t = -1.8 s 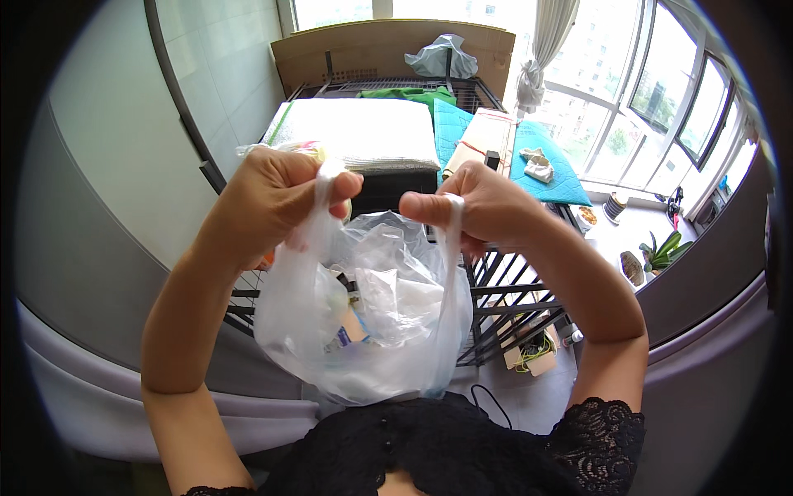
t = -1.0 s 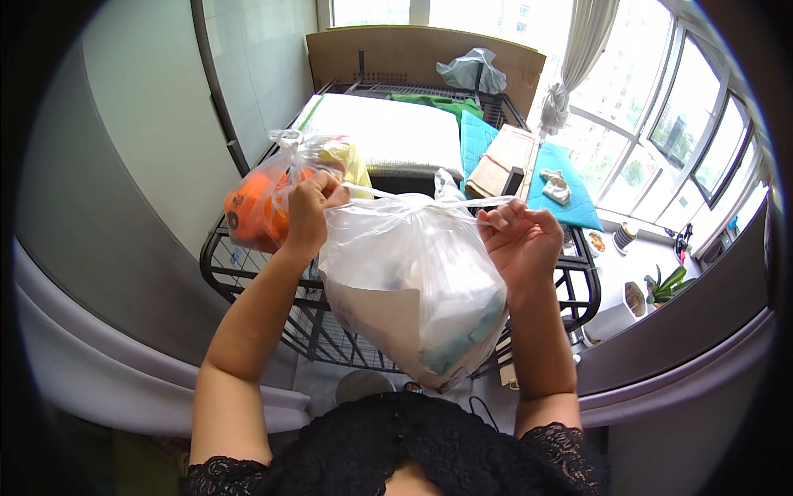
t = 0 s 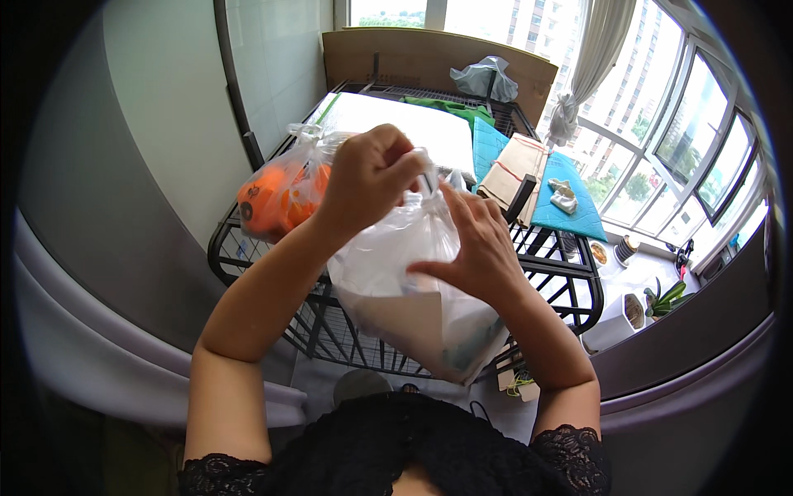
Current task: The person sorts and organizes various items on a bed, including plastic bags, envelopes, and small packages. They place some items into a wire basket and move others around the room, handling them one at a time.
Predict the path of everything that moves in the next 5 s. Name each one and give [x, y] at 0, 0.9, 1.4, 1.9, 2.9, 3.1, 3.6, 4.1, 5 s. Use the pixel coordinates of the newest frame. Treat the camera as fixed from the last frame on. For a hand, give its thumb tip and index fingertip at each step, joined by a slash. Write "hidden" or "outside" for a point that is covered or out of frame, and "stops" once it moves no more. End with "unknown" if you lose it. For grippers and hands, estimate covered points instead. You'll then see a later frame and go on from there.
large translucent white filled plastic bag: [415, 283] [415, 112] [251, 240] hidden hidden hidden hidden hidden hidden
left hand: [421, 157]/[413, 166] [261, 294]/[237, 277] [303, 422]/[294, 417] outside outside outside outside outside outside
right hand: [423, 256]/[453, 193] [421, 110]/[433, 84] [252, 323]/[240, 300] [298, 483]/[285, 486] outside outside outside outside outside

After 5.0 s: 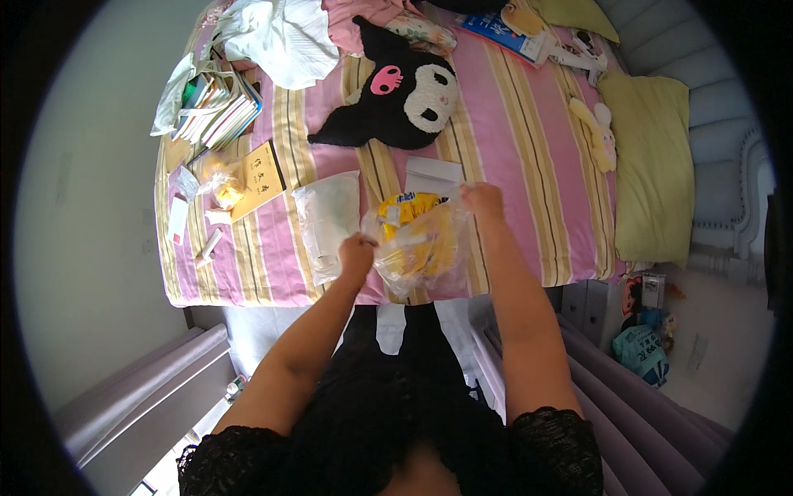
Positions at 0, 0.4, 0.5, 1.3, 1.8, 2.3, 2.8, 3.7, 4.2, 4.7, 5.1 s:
clear plastic bag with yellow snack package: [416, 238] [451, 235] [446, 236] [416, 251] [410, 288] [402, 277] [421, 269] [417, 297] [400, 284] [509, 221] [519, 174]
small white plastic bag with blue logo: [328, 223] [328, 223] [328, 223] [328, 223] [328, 223] [328, 223] [328, 223] [328, 223] [328, 223] [328, 223] [338, 255]
left hand: [368, 247]/[374, 245] [373, 271]/[383, 247] [383, 265]/[391, 257] [443, 296]/[439, 287] [401, 268]/[395, 259] [394, 243]/[385, 262] [453, 308]/[444, 291] [402, 279]/[399, 273] [447, 326]/[439, 317] [342, 296]/[344, 283] [308, 231]/[312, 227]
right hand: [462, 191]/[466, 193] [525, 275]/[518, 283] [518, 260]/[509, 276] [443, 289]/[448, 250] [420, 301]/[431, 305] [497, 290]/[477, 290] [438, 285]/[438, 253] [474, 317]/[472, 330] [452, 299]/[445, 306] [541, 185]/[543, 180] [522, 188]/[541, 166]

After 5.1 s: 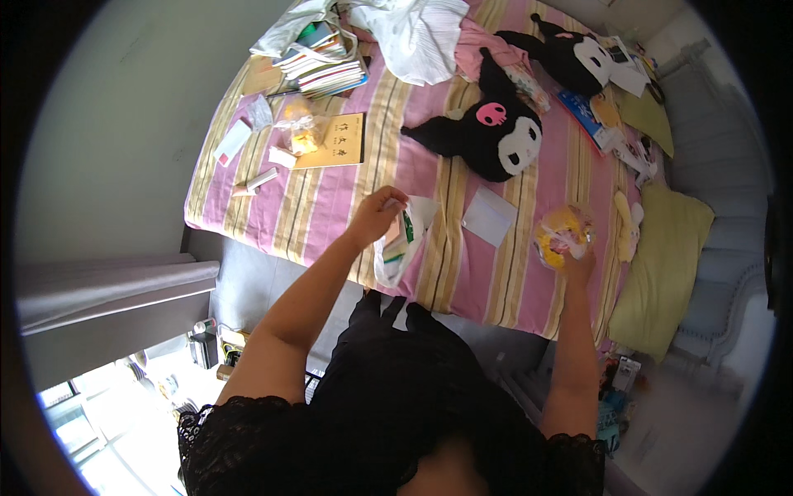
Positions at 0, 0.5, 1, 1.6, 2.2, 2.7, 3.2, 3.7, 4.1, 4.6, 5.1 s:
small white plastic bag with blue logo: [401, 239] [432, 259] [424, 274] [362, 261] [234, 225] [216, 201] [247, 205] [242, 209] [251, 212] stops
left hand: [401, 206]/[404, 205] [413, 250]/[418, 230] [431, 254]/[412, 242] [353, 243]/[341, 234] [230, 214]/[239, 213] [201, 204]/[205, 207] [214, 204]/[219, 206] [220, 209]/[228, 216] [226, 214]/[230, 228] [229, 208]/[234, 221] [224, 209]/[229, 224]
right hand: [564, 250]/[584, 238] [457, 262]/[456, 267] [424, 271]/[420, 270] [450, 255]/[444, 254] [298, 217]/[300, 217] [228, 193]/[228, 186] [251, 214]/[256, 211] [246, 226]/[249, 225] [259, 222]/[262, 219] [271, 216]/[277, 215] [246, 222]/[251, 215]

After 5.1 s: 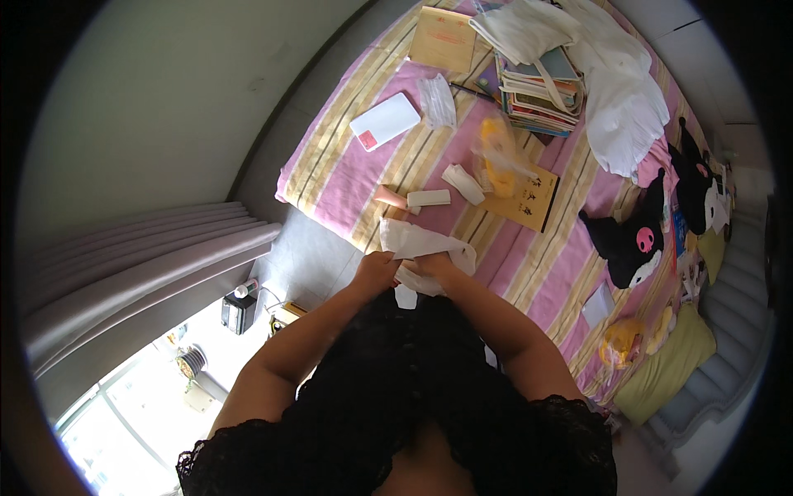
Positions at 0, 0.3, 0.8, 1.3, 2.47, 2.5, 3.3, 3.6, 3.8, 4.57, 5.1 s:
small white plastic bag with blue logo: [425, 253] [420, 260] [406, 266] [375, 240] [529, 372] [529, 374] [509, 399] [507, 405] [530, 413] [593, 390] [587, 410]
bunch of pink and white soft packets: hidden hidden hidden hidden [557, 373] [557, 376] [572, 388] [558, 412] [539, 441] [509, 464] outside
left hand: [404, 256]/[401, 271] [399, 266]/[399, 270] [379, 267]/[387, 262] [357, 250]/[342, 226] [545, 360]/[571, 352] [548, 360]/[571, 354] [559, 374]/[558, 369] [569, 366]/[549, 374] [574, 374]/[553, 389] [619, 381]/[617, 363] [587, 437]/[594, 427]
right hand: [402, 255]/[405, 243] [400, 248]/[404, 242] [387, 263]/[391, 259] [398, 245]/[407, 242] [549, 391]/[564, 395] [548, 393]/[565, 396] [578, 416]/[582, 393] [553, 424]/[559, 416] [534, 446]/[537, 441] [502, 467]/[505, 464] outside

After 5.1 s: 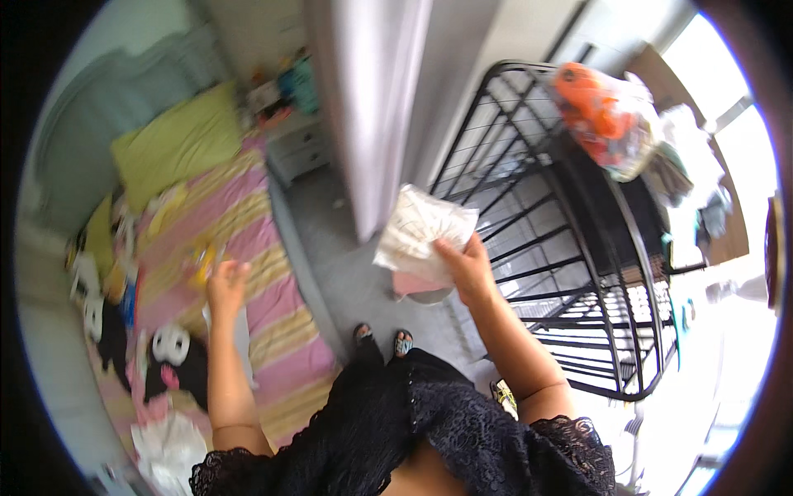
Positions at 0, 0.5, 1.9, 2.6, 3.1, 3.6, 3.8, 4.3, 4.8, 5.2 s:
large translucent white filled plastic bag: [679, 155] [679, 155] [685, 172] [682, 183] [684, 191] [685, 185] [693, 180] [693, 180] hidden hidden
bunch of pink and white soft packets: [424, 242] [636, 171] [744, 162] [709, 190] [700, 187] [706, 176] [706, 176] hidden hidden hidden
left hand: [247, 269]/[237, 267] [619, 149]/[614, 142] [706, 165]/[706, 162] [703, 165]/[707, 166] [705, 162]/[712, 163] [703, 151]/[711, 147] [687, 167]/[694, 155] [520, 264]/[525, 243] [313, 382]/[306, 377] [303, 408]/[300, 409]
right hand: [439, 242]/[444, 225] [647, 159]/[626, 156] [754, 170]/[751, 171] [708, 179]/[702, 168] [696, 163]/[691, 155] [709, 167]/[707, 164] [698, 157]/[700, 145] [669, 216]/[659, 171] [336, 346]/[311, 332] [246, 300]/[243, 289]

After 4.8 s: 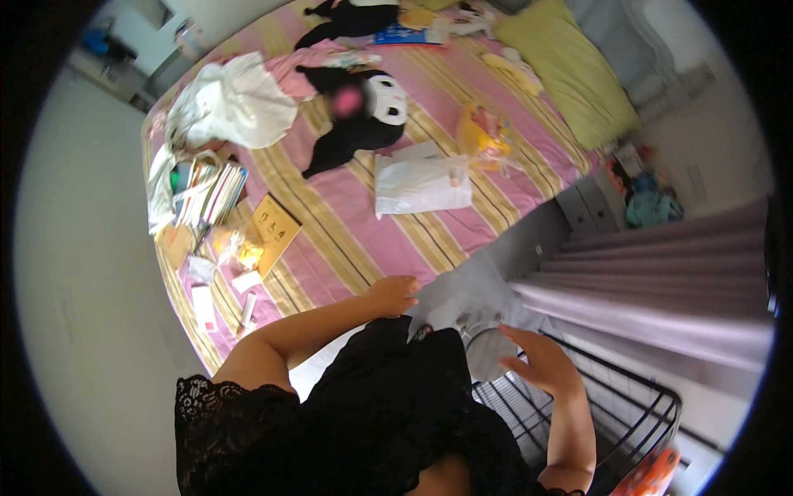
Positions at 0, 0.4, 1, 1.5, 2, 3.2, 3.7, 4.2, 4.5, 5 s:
small white plastic bag with blue logo: [423, 185] [423, 185] [373, 211] [326, 323] [307, 323] [353, 259] [268, 382] [244, 438] [213, 440] [169, 412]
left hand: [418, 303]/[417, 291] [382, 294]/[376, 286] [351, 245]/[363, 250] [320, 336]/[327, 335] [277, 343]/[305, 343] [327, 272]/[343, 271] [246, 387]/[256, 386] [235, 435]/[241, 435] [203, 442]/[209, 443] [161, 416]/[168, 422]
right hand: [504, 361]/[507, 327] [465, 192]/[474, 184] [362, 272]/[359, 256] [334, 369]/[317, 354] [325, 291]/[331, 266] [366, 308]/[353, 295] [314, 359]/[313, 351] [265, 405]/[266, 399] [221, 399]/[226, 394] [182, 390]/[186, 385]

